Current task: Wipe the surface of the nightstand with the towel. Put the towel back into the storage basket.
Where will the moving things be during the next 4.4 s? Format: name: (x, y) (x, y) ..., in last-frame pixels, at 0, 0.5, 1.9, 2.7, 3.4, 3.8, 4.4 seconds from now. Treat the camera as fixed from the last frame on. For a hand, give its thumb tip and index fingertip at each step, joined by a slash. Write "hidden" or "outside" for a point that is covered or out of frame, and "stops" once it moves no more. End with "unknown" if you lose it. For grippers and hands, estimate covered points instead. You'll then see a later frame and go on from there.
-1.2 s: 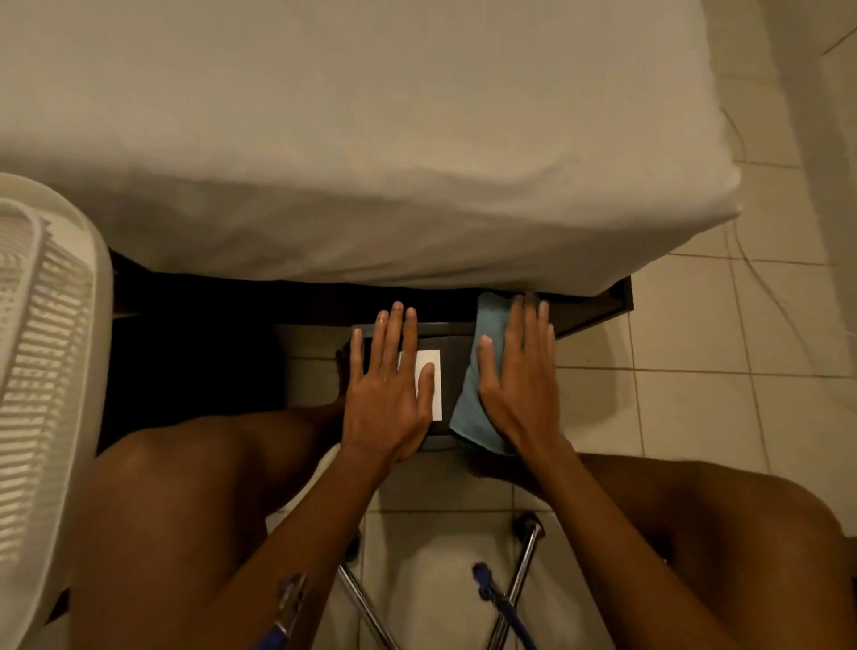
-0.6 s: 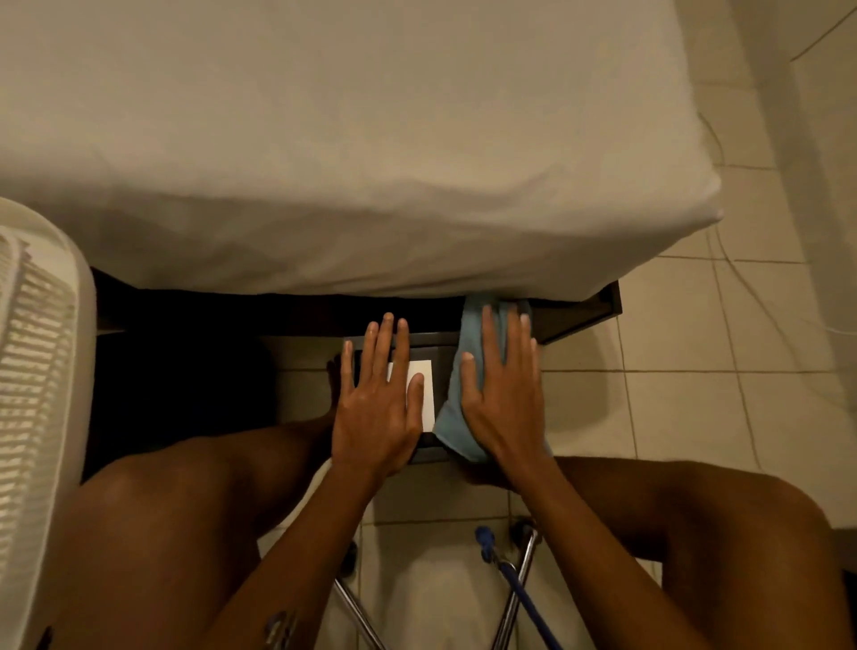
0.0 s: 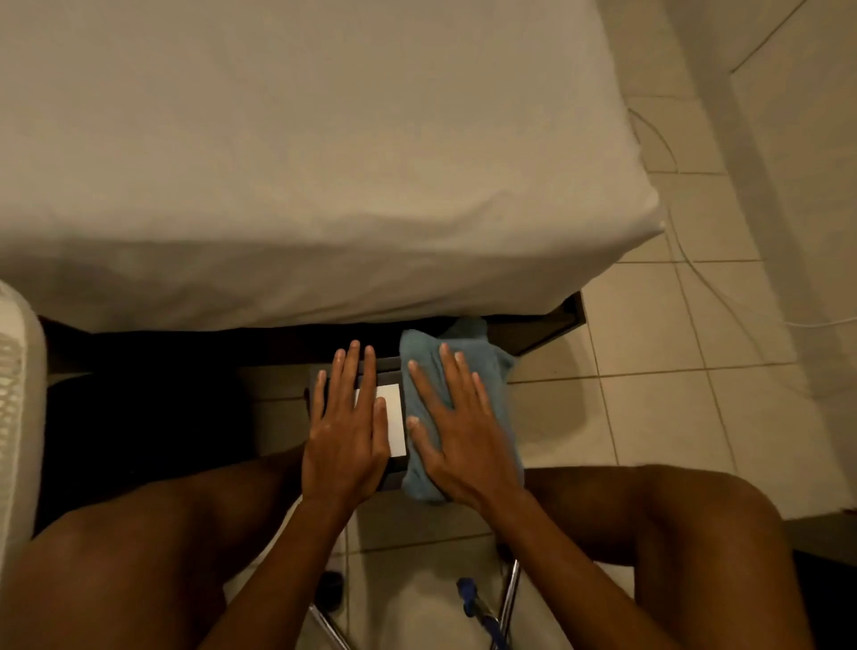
blue towel: (458, 410) (453, 416) (475, 443) (446, 418) (472, 440) (485, 466) (540, 431)
left hand: (377, 401)/(363, 352) (379, 399)/(367, 353) (393, 445)/(391, 414) (399, 335)/(355, 343) (485, 352)/(482, 340) (507, 379)/(516, 360) (432, 407)/(447, 382)
right hand: (414, 416)/(422, 360) (429, 407)/(431, 356) (530, 396)/(525, 385) (490, 376)/(493, 359) (512, 377)/(506, 362) (529, 385)/(536, 339) (595, 362)/(583, 341)

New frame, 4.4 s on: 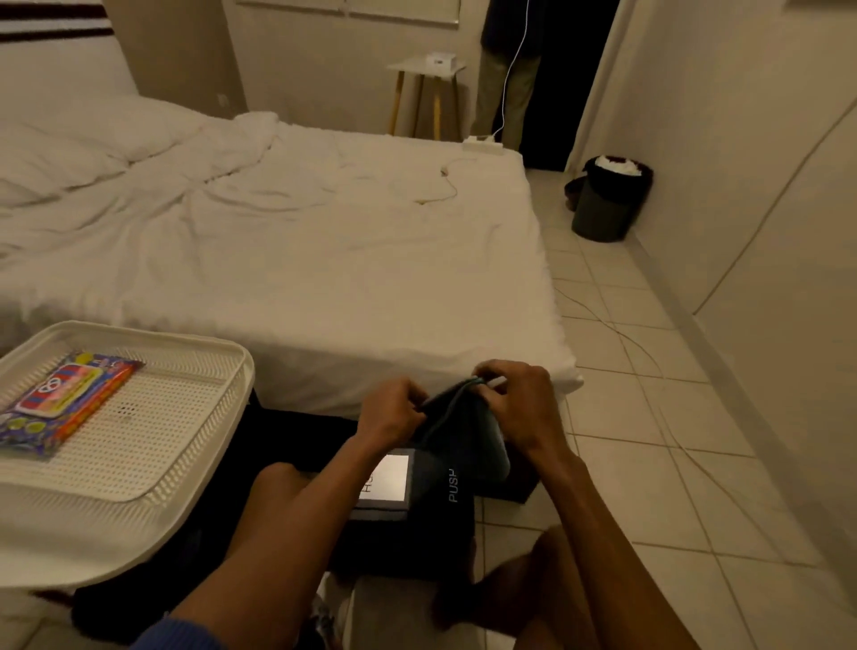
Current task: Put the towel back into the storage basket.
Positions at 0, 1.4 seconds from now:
blue towel: (465, 429) (119, 306)
left hand: (418, 418)/(428, 411) (17, 257)/(23, 248)
right hand: (477, 381)/(473, 374) (182, 250)/(191, 251)

